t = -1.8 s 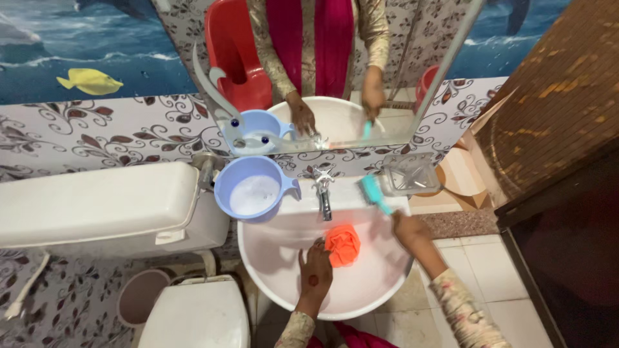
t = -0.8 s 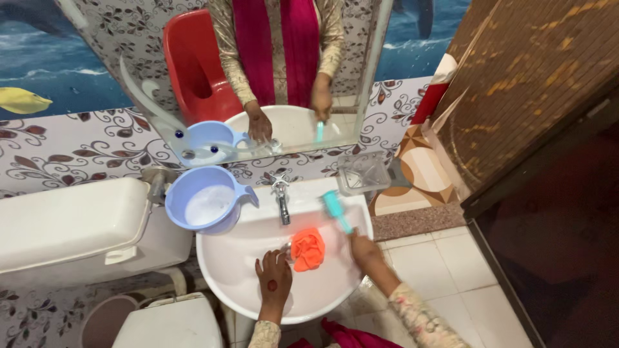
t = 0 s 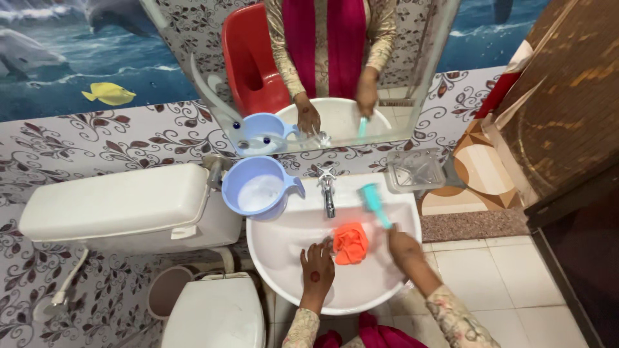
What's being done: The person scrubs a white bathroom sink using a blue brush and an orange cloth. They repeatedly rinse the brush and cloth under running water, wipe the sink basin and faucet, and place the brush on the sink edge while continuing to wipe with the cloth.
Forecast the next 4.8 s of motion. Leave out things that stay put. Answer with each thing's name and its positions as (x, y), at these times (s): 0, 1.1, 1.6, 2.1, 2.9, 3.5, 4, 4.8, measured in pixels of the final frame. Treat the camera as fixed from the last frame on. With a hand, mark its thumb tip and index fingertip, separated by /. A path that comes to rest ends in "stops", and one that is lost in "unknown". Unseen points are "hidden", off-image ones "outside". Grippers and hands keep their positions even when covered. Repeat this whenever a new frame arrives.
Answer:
turquoise long-handled scrub brush: (385, 220) (398, 209) (412, 254) (414, 249) (410, 241) (414, 249) (410, 251) (419, 256)
orange cloth: (350, 243) (350, 243) (348, 240) (313, 269) (315, 273) (384, 259) (346, 288) (336, 285)
left hand: (329, 260)/(328, 245) (327, 262)/(328, 249) (365, 248)/(348, 235) (331, 285)/(323, 273) (320, 296)/(317, 291) (402, 282)/(390, 271) (341, 276)/(340, 280) (335, 266)/(335, 261)
right hand: (391, 231)/(394, 233) (391, 215)/(395, 225) (422, 265)/(424, 265) (423, 259)/(422, 257) (419, 255)/(423, 262) (423, 264)/(428, 269) (420, 263)/(426, 273) (431, 267)/(431, 270)

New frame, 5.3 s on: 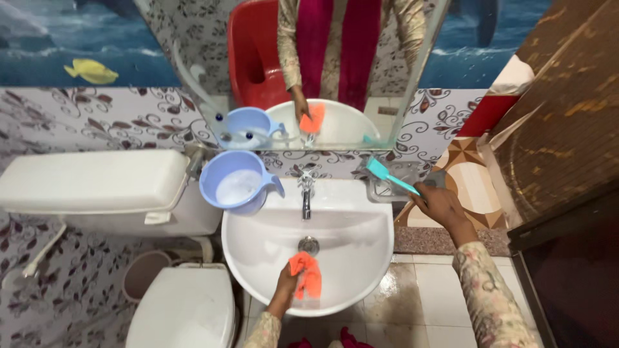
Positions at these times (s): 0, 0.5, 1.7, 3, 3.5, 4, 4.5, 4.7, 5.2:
turquoise long-handled scrub brush: (406, 187) (404, 173) (393, 181) (428, 188) stops
orange cloth: (307, 274) (308, 277) (301, 280) (301, 274) (379, 251) (308, 298) (353, 243) (308, 244) (352, 223)
left hand: (302, 264)/(306, 258) (306, 267)/(308, 260) (295, 257)/(304, 263) (298, 255)/(305, 259) (295, 272)/(290, 257) (272, 266)/(272, 258) (269, 257)/(270, 249) (267, 258)/(267, 250) (264, 255)/(267, 249)
right hand: (412, 195)/(418, 191) (409, 180)/(412, 169) (403, 189)/(413, 183) (405, 215)/(420, 189) (354, 266)/(346, 257) (303, 311)/(295, 299) (341, 237)/(343, 226) (288, 243)/(290, 234) (360, 221)/(374, 227)

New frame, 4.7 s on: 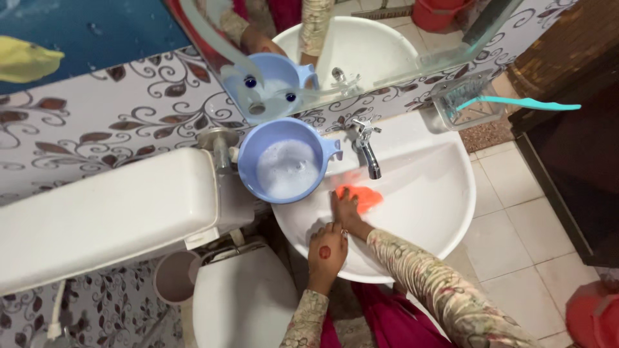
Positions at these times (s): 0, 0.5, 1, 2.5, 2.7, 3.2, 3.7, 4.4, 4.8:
orange cloth: (360, 198) (411, 164) (421, 138) (442, 142) (443, 148) (456, 171) (442, 232) (412, 241) (396, 223)
left hand: (344, 237)/(339, 227) (343, 236)/(342, 227) (343, 234)/(340, 231) (449, 155)/(432, 140) (453, 160)/(435, 144) (450, 194)/(440, 173) (433, 244)/(433, 224) (394, 224)/(393, 217) (375, 240)/(370, 234)
right hand: (337, 204)/(335, 193) (422, 159)/(438, 161) (412, 145)/(421, 123) (444, 154)/(438, 135) (442, 152)/(437, 143) (447, 170)/(456, 150) (469, 232)/(460, 224) (428, 239)/(414, 221) (409, 179)/(411, 184)

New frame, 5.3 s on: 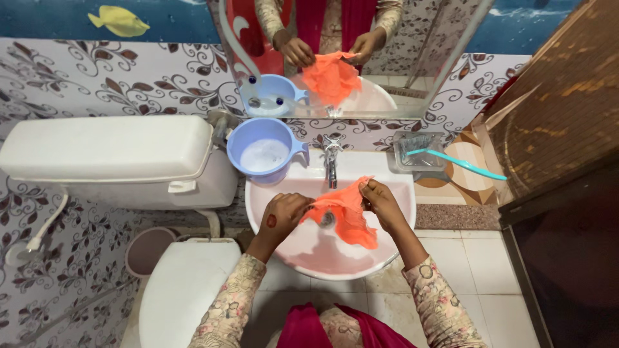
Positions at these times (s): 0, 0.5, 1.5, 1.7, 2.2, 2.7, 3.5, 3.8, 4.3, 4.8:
orange cloth: (346, 211) (336, 217) (375, 253) (375, 254) (376, 228) (370, 249) (287, 245) (300, 223) (326, 216) (373, 203)
left hand: (309, 208)/(310, 203) (346, 198)/(347, 193) (371, 254)/(375, 246) (363, 257)/(360, 257) (381, 243)/(376, 228) (356, 277)/(350, 265) (281, 233)/(276, 225) (290, 220)/(295, 213) (284, 212)/(285, 207) (283, 206)/(286, 200)
right hand: (363, 185)/(365, 194) (353, 205)/(351, 191) (418, 215)/(406, 215) (369, 253)/(361, 247) (386, 230)/(383, 228) (368, 272)/(359, 263) (274, 254)/(266, 238) (301, 230)/(294, 212) (307, 219)/(318, 211) (359, 212)/(358, 201)

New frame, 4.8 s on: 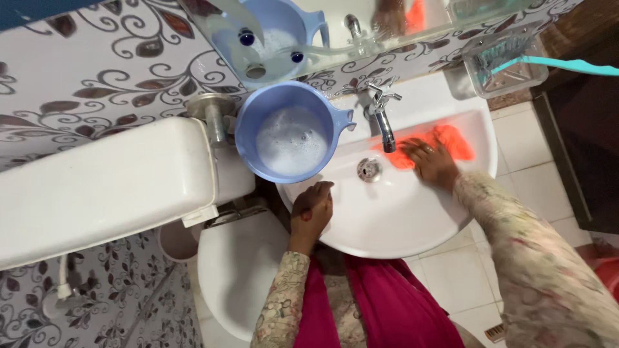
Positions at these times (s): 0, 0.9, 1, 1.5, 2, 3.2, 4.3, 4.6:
orange cloth: (426, 146) (396, 159) (399, 158) (361, 216) (289, 190) (415, 125) (443, 52) (425, 85)
left hand: (327, 195)/(329, 187) (331, 198)/(331, 193) (332, 197)/(331, 192) (333, 200)/(331, 191) (325, 200)/(330, 189) (396, 209)/(397, 198) (387, 218)/(388, 215) (378, 216)/(377, 212)
right hand: (410, 162)/(404, 146) (401, 172)/(389, 158) (384, 180)/(385, 158) (369, 233)/(359, 216) (312, 231)/(307, 214) (399, 134)/(394, 112) (416, 94)/(418, 84) (406, 106)/(400, 97)

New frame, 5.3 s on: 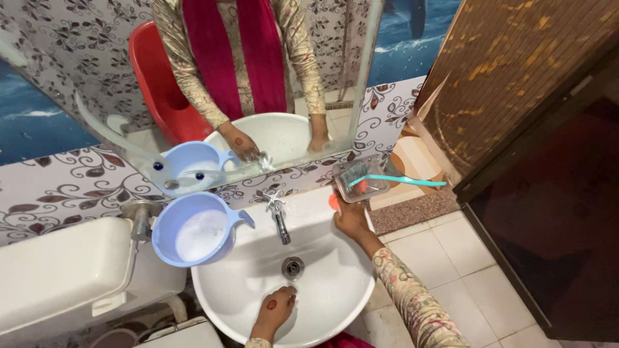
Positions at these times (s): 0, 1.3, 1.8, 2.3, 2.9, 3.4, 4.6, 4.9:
orange cloth: (339, 199) (326, 259) (230, 270) (268, 270) (273, 290) (335, 244) (340, 294) (278, 330)
left hand: (292, 297)/(294, 291) (249, 308)/(251, 301) (222, 295)/(225, 277) (237, 291)/(224, 272) (240, 284)/(232, 277) (253, 292)/(240, 287) (313, 319)/(309, 322) (245, 327)/(245, 323)
right hand: (337, 211)/(339, 187) (316, 279)/(312, 261) (228, 293)/(220, 281) (253, 265)/(264, 259) (263, 300)/(266, 280) (339, 276)/(332, 257) (346, 316)/(345, 305) outside/(266, 329)

